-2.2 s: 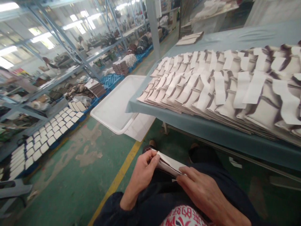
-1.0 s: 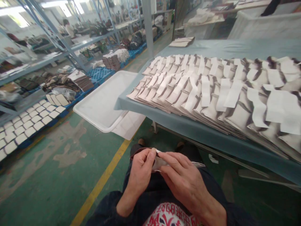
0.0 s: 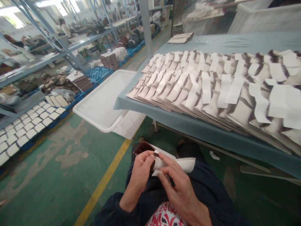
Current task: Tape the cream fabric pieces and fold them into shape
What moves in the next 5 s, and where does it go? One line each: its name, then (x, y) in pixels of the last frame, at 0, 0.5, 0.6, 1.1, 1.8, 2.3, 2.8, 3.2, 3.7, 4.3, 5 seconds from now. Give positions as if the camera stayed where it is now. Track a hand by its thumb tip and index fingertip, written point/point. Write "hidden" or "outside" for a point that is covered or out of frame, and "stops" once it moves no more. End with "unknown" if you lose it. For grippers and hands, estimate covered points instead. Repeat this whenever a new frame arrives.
white tape strip: (159, 169) (168, 162) (168, 160) (163, 157) (163, 157) (164, 157) (163, 156) (164, 155) (164, 156) (164, 156) (164, 158)
left hand: (155, 155)/(159, 157) (160, 154)/(162, 161) (161, 154)/(162, 161) (160, 153)/(161, 161) (159, 154)/(161, 162) (159, 155)/(161, 162) (158, 155)/(161, 163) (159, 159)/(163, 160) stops
right hand: (161, 173)/(158, 176) (169, 160)/(168, 168) (169, 156)/(169, 164) (166, 156)/(165, 161) (164, 155)/(164, 160) (163, 155)/(165, 161) (164, 154)/(166, 160) (164, 155)/(165, 160) (163, 155)/(164, 159) (162, 155)/(163, 160) (161, 157)/(163, 162)

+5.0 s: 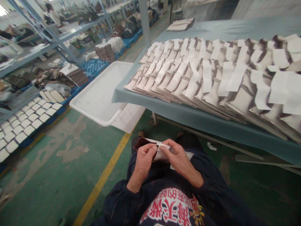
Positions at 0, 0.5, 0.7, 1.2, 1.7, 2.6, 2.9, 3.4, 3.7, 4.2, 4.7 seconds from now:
white tape strip: (163, 148) (163, 147) (164, 147) (164, 148) (164, 148) (164, 146) (164, 147) (163, 148) (165, 148) (168, 159) (164, 151)
left hand: (157, 147)/(161, 149) (158, 148)/(162, 150) (158, 148)/(161, 149) (158, 148)/(161, 150) (158, 148)/(162, 150) (161, 151)/(162, 149) (161, 151)/(161, 151) (161, 151)/(162, 151) (162, 152)/(163, 151) (162, 154)/(165, 151) (163, 149)/(163, 150)
right hand: (161, 146)/(162, 151) (161, 146)/(163, 151) (161, 146)/(163, 151) (160, 147)/(163, 152) (161, 148)/(163, 151) (161, 146)/(166, 150) (162, 146)/(166, 150) (165, 147)/(167, 151) (164, 147)/(167, 150) (163, 146)/(161, 152) (160, 139)/(162, 149)

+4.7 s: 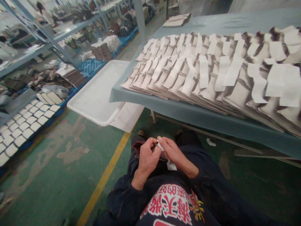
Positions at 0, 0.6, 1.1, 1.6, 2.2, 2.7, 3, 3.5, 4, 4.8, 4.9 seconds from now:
cream fabric pouch with brown lining: (162, 154) (156, 150) (156, 149) (159, 151) (160, 152) (161, 152) (161, 153) (162, 153) (159, 149) (164, 156) (165, 156)
white tape strip: (162, 149) (160, 142) (159, 143) (161, 143) (162, 146) (162, 147) (163, 147) (166, 149) (164, 149) (169, 167) (170, 167)
left hand: (161, 147)/(161, 147) (150, 143)/(155, 142) (154, 138)/(154, 146) (154, 137)/(154, 144) (155, 138)/(152, 147) (155, 139)/(151, 148) (154, 137)/(152, 146) (161, 145)/(160, 144) (156, 142)/(157, 140) (158, 152)/(159, 131) (158, 151)/(160, 138)
right hand: (158, 137)/(160, 147) (160, 147)/(162, 149) (161, 148)/(162, 147) (162, 143)/(167, 149) (163, 149)/(168, 156) (163, 150)/(171, 158) (164, 152)/(171, 160) (166, 156)/(171, 163) (180, 154)/(180, 142) (153, 143)/(159, 147) (153, 143)/(159, 148)

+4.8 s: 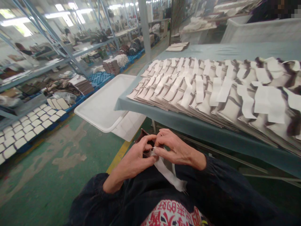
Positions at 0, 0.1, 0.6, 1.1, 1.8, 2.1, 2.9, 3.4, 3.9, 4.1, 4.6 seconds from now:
cream fabric pouch with brown lining: (163, 162) (164, 163) (166, 167) (163, 162) (156, 163) (155, 163) (153, 162) (153, 160) (151, 157) (151, 155) (153, 155)
white tape strip: (167, 173) (168, 173) (168, 166) (166, 164) (154, 157) (152, 156) (152, 155) (153, 157) (149, 149) (154, 154) (159, 159)
left hand: (157, 158)/(159, 139) (157, 157)/(160, 145) (162, 161)/(165, 158) (157, 152)/(149, 157) (152, 158)/(151, 161) (153, 158)/(154, 159) (152, 155)/(150, 164) (150, 153)/(150, 162) (151, 150)/(153, 161) (155, 155)/(157, 164) (162, 161)/(159, 175)
right hand: (153, 149)/(158, 153) (153, 149)/(158, 154) (153, 148)/(156, 152) (156, 142)/(158, 148) (155, 161)/(158, 165) (154, 159)/(157, 164) (154, 159)/(157, 164) (154, 163)/(156, 164) (152, 155)/(150, 152) (154, 159)/(155, 156) (156, 161)/(154, 155)

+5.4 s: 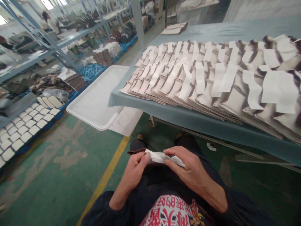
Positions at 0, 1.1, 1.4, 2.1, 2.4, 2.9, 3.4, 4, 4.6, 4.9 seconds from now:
cream fabric pouch with brown lining: (156, 161) (155, 156) (149, 155) (148, 167) (148, 169) (150, 170) stops
white tape strip: (162, 158) (158, 154) (151, 152) (149, 178) (151, 177) (153, 176) (153, 176) (155, 177) (155, 177) (158, 179)
left hand: (151, 153)/(152, 164) (159, 157)/(161, 158) (149, 150)/(149, 153) (141, 162)/(139, 159) (144, 161)/(139, 156) (142, 162)/(143, 157) (143, 157)/(142, 158) (143, 159)/(148, 160) (143, 163)/(149, 164) (147, 170)/(152, 162)
right hand: (165, 161)/(163, 155) (162, 154)/(162, 156) (153, 159)/(152, 155) (135, 167)/(147, 153) (137, 166)/(153, 156) (145, 161)/(158, 158) (145, 158)/(157, 158) (146, 155)/(158, 162) (147, 154)/(152, 166) (151, 157)/(163, 166)

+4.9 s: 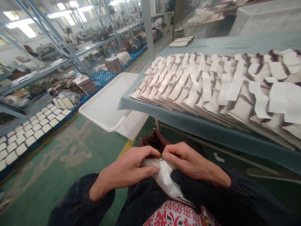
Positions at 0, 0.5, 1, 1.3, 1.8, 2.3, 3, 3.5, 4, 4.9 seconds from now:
cream fabric pouch with brown lining: (161, 168) (162, 165) (162, 167) (161, 168) (159, 165) (158, 165) (160, 168) (163, 168) (166, 170) (167, 173)
white tape strip: (166, 176) (168, 174) (167, 180) (167, 183) (168, 194) (168, 196) (166, 181) (177, 157) hidden hidden
left hand: (156, 168)/(160, 161) (159, 157)/(151, 162) (162, 162)/(156, 168) (164, 167)/(157, 169) (163, 175)/(151, 181) (166, 178)/(150, 183) (159, 167)/(154, 172) (144, 144)/(144, 153) (154, 152)/(155, 154) (160, 155)/(161, 157)
right hand: (161, 155)/(171, 166) (167, 156)/(169, 164) (167, 160)/(166, 166) (167, 164)/(166, 170) (169, 171)/(168, 176) (166, 171)/(169, 174) (163, 159)/(163, 165) (171, 142)/(175, 149) (169, 139)/(166, 139) (161, 154)/(165, 154)

